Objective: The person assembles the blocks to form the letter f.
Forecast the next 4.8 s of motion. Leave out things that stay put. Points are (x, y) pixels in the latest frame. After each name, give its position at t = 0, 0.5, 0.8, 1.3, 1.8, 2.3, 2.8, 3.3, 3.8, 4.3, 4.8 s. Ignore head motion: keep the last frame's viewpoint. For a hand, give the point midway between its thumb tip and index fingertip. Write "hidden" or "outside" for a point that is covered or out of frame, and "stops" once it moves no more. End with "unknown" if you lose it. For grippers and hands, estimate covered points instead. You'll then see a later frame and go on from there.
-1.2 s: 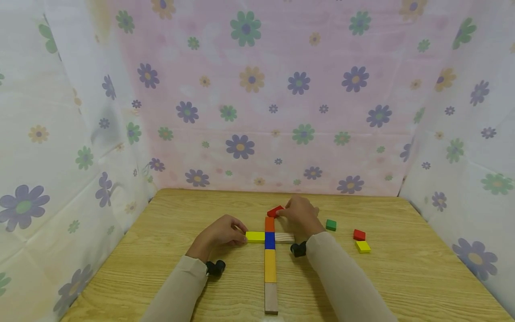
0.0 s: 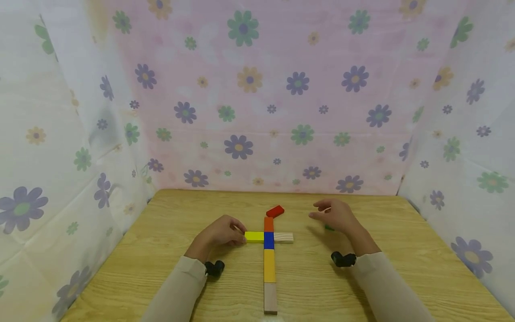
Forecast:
small green block: (329, 227) (329, 227) (330, 224) (330, 224) (330, 223) (329, 223) (326, 219) (316, 214) (304, 212) (300, 209) (295, 209)
right hand: (316, 210) (331, 216) (333, 222) (334, 226) (336, 226) (335, 226) (331, 221) (320, 216) (309, 215) (305, 212) (302, 212)

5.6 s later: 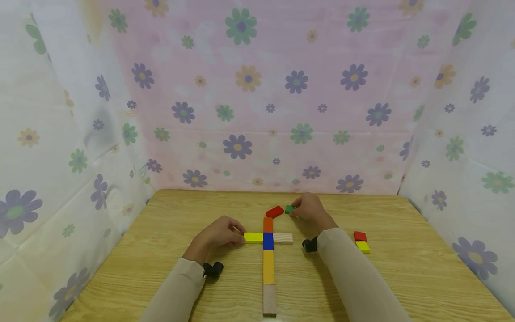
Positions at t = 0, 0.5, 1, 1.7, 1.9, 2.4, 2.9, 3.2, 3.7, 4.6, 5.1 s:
right hand: (296, 211) (295, 211) (295, 211) (295, 211) (295, 211) (298, 212) (300, 212) (305, 209) (321, 211) (359, 228) (365, 237)

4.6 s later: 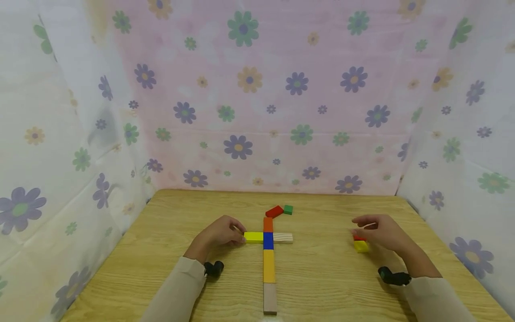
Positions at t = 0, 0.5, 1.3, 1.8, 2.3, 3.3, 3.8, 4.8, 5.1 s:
small red square block: (359, 238) (359, 238) (358, 235) (358, 234) (357, 232) (356, 227) (349, 219) (329, 209) (323, 207)
right hand: (358, 227) (364, 237) (361, 238) (361, 237) (360, 236) (359, 229) (352, 222) (333, 210) (328, 209)

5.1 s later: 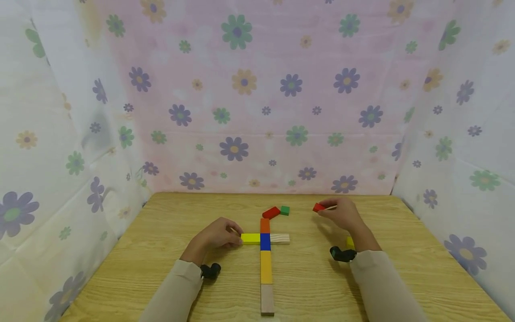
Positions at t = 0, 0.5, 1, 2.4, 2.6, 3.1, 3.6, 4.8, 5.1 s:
small red square block: (319, 207) (308, 207) (302, 210) (295, 213) stops
right hand: (324, 209) (314, 209) (308, 212) (300, 216) (300, 216) (299, 216) (299, 216) (305, 215) (310, 213)

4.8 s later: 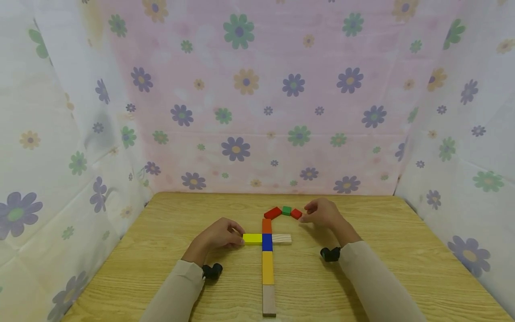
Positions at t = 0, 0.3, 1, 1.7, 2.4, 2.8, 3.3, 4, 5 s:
right hand: (307, 215) (312, 214) (333, 220) (359, 227) (365, 239) stops

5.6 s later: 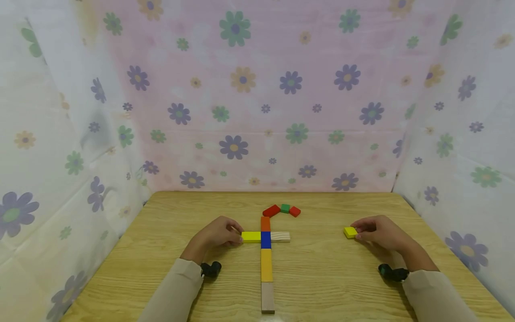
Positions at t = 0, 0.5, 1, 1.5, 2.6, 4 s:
small yellow square block: (350, 232) (337, 228) (325, 221) (312, 217) (303, 217) (302, 218)
right hand: (358, 231) (346, 227) (334, 220) (320, 216) (311, 218) (310, 219)

